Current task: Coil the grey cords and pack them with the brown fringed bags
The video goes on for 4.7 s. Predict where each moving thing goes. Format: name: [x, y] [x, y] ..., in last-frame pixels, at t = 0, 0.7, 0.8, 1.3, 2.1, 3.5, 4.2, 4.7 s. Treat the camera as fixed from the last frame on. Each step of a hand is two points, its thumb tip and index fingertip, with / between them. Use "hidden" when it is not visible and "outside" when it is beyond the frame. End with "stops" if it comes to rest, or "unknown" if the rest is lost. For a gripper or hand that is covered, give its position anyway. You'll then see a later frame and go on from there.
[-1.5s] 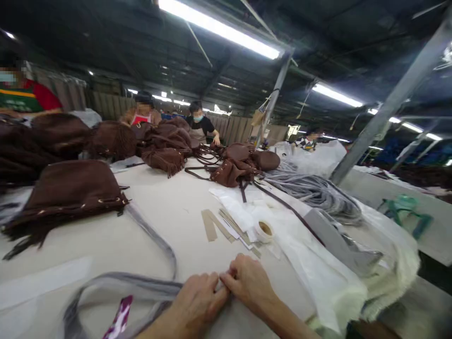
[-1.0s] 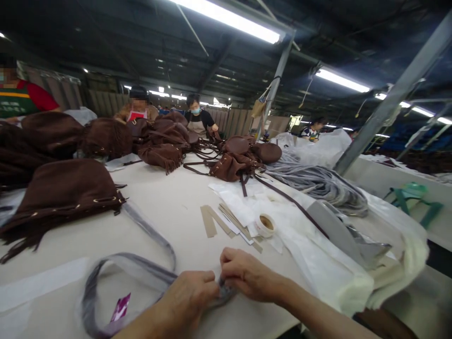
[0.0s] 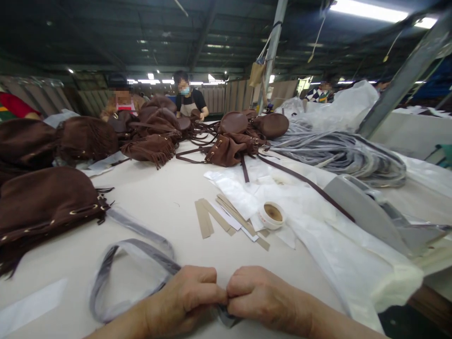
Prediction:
grey wrapped cord: [159, 258] [159, 280] [158, 287] [148, 293] [147, 270] [155, 261] [159, 276] [150, 298]
left hand: [216, 303]/[227, 312] [230, 307]/[227, 314] [231, 310]/[232, 313] [206, 303]/[212, 312] [204, 292]/[208, 295] [210, 295]/[215, 307] [215, 323]/outside [215, 331]/outside
right hand: [230, 312]/[240, 319] [238, 274]/[236, 277] [238, 280]/[240, 288] [230, 290]/[225, 292] [225, 283]/[218, 287] [222, 287]/[217, 287] [227, 291]/[227, 290] [226, 299]/[225, 299]

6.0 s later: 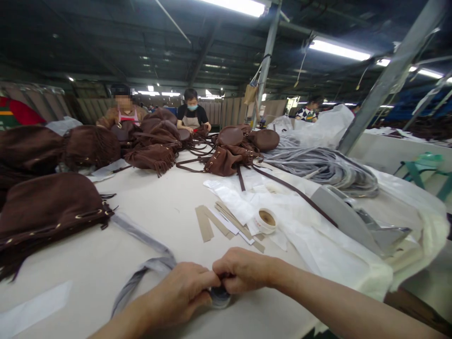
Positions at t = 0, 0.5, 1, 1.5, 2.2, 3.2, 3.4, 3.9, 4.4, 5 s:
grey wrapped cord: [161, 266] [167, 288] [161, 275] [162, 294] [129, 331] [217, 324] [222, 316] [230, 316] [231, 310] [234, 313]
left hand: [206, 294]/[214, 298] [221, 302]/[229, 304] [210, 298]/[214, 304] [223, 304]/[227, 302] [10, 293]/[33, 298] unknown
right hand: [227, 285]/[225, 288] [228, 277]/[228, 280] [223, 286]/[219, 290] [225, 279]/[221, 278] [232, 281]/[229, 286] [226, 299]/[225, 298] [224, 305]/[226, 305] [226, 306]/[225, 307] [234, 296]/[230, 285] [242, 301]/[241, 305]

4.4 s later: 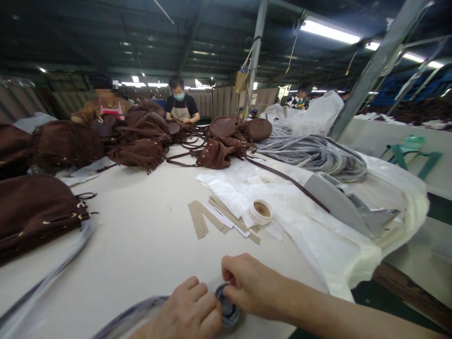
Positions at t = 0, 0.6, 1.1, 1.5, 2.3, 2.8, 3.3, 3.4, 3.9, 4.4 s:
grey wrapped cord: [227, 309] [231, 311] [228, 269] [223, 281] [226, 274] [229, 293] [230, 274] [231, 276] [233, 303] [226, 280]
left hand: [220, 313]/[221, 319] [217, 316]/[226, 316] [224, 293]/[233, 294] [203, 289]/[213, 288] [220, 301]/[233, 299] [216, 293]/[220, 296] [213, 302]/[229, 296] [221, 310]/[235, 299] [218, 304]/[224, 304] [227, 316]/[236, 310]
right hand: [231, 293]/[226, 283] [240, 298]/[238, 303] [232, 267]/[232, 261] [233, 273]/[229, 273] [236, 271]/[232, 270] [224, 276]/[224, 275] [237, 275]/[233, 268] [239, 277]/[235, 273] [226, 284]/[226, 286] [236, 278]/[235, 276]

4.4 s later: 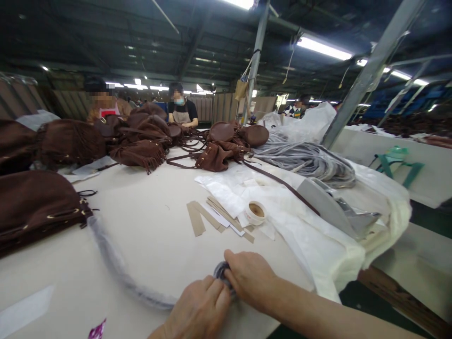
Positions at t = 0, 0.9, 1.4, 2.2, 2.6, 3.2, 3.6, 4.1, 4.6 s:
grey wrapped cord: [222, 273] [217, 272] [206, 260] [205, 259] [208, 280] [204, 267] [208, 271] [208, 286] [203, 263]
brown fringed bag: [35, 208] [35, 208] [32, 212] [36, 217] [45, 219] [48, 223] [45, 227] [52, 229] [58, 231]
left hand: [222, 305]/[230, 299] [207, 285]/[216, 279] [203, 281]/[212, 282] [201, 285]/[209, 285] [197, 284]/[201, 283] [200, 287]/[210, 275] [195, 295]/[205, 291] [192, 297]/[199, 292] [208, 293]/[213, 290]
right hand: [231, 271]/[230, 270] [223, 263]/[222, 261] [208, 260]/[209, 250] [208, 258]/[210, 253] [204, 265]/[207, 265] [210, 260]/[211, 261] [207, 262]/[210, 258] [204, 266]/[204, 267] [213, 262]/[212, 260]

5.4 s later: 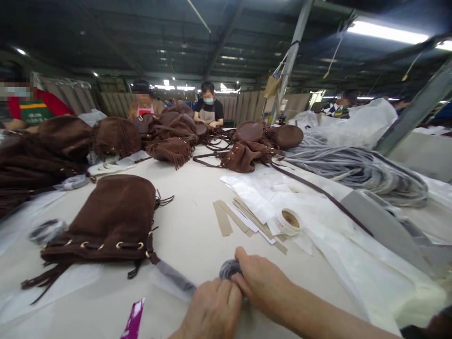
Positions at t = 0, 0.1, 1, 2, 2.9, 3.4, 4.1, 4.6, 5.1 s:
grey wrapped cord: [230, 271] [232, 271] [227, 266] [226, 272] [219, 275] [211, 280] [211, 291] [213, 294] [216, 296]
brown fringed bag: [113, 220] [113, 225] [117, 231] [125, 239] [122, 242] [109, 246] stops
left hand: [229, 301]/[237, 300] [235, 303]/[241, 306] [230, 298]/[236, 298] [219, 299]/[227, 294] [212, 292]/[213, 288] [162, 279]/[189, 266] [196, 299]/[219, 266] [199, 298]/[217, 268] [204, 290]/[210, 283]
right hand: [240, 272]/[238, 264] [243, 273]/[240, 269] [235, 266]/[236, 265] [230, 268]/[232, 262] [227, 301]/[222, 291] [225, 294]/[224, 292] [215, 269]/[227, 284] [218, 268]/[221, 285] [218, 270]/[226, 287]

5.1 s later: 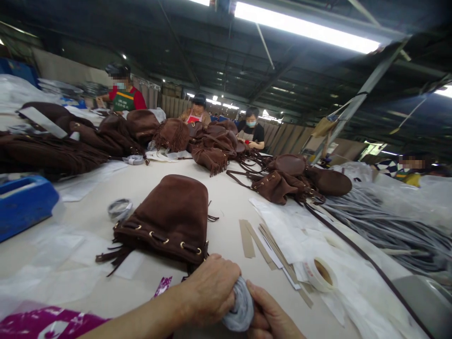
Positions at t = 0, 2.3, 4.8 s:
grey wrapped cord: [239, 305] [236, 291] hidden
left hand: [228, 293]/[235, 290] [217, 287]/[235, 276] unknown
right hand: [248, 281]/[247, 302] [241, 275]/[233, 288] [245, 261]/[237, 264]

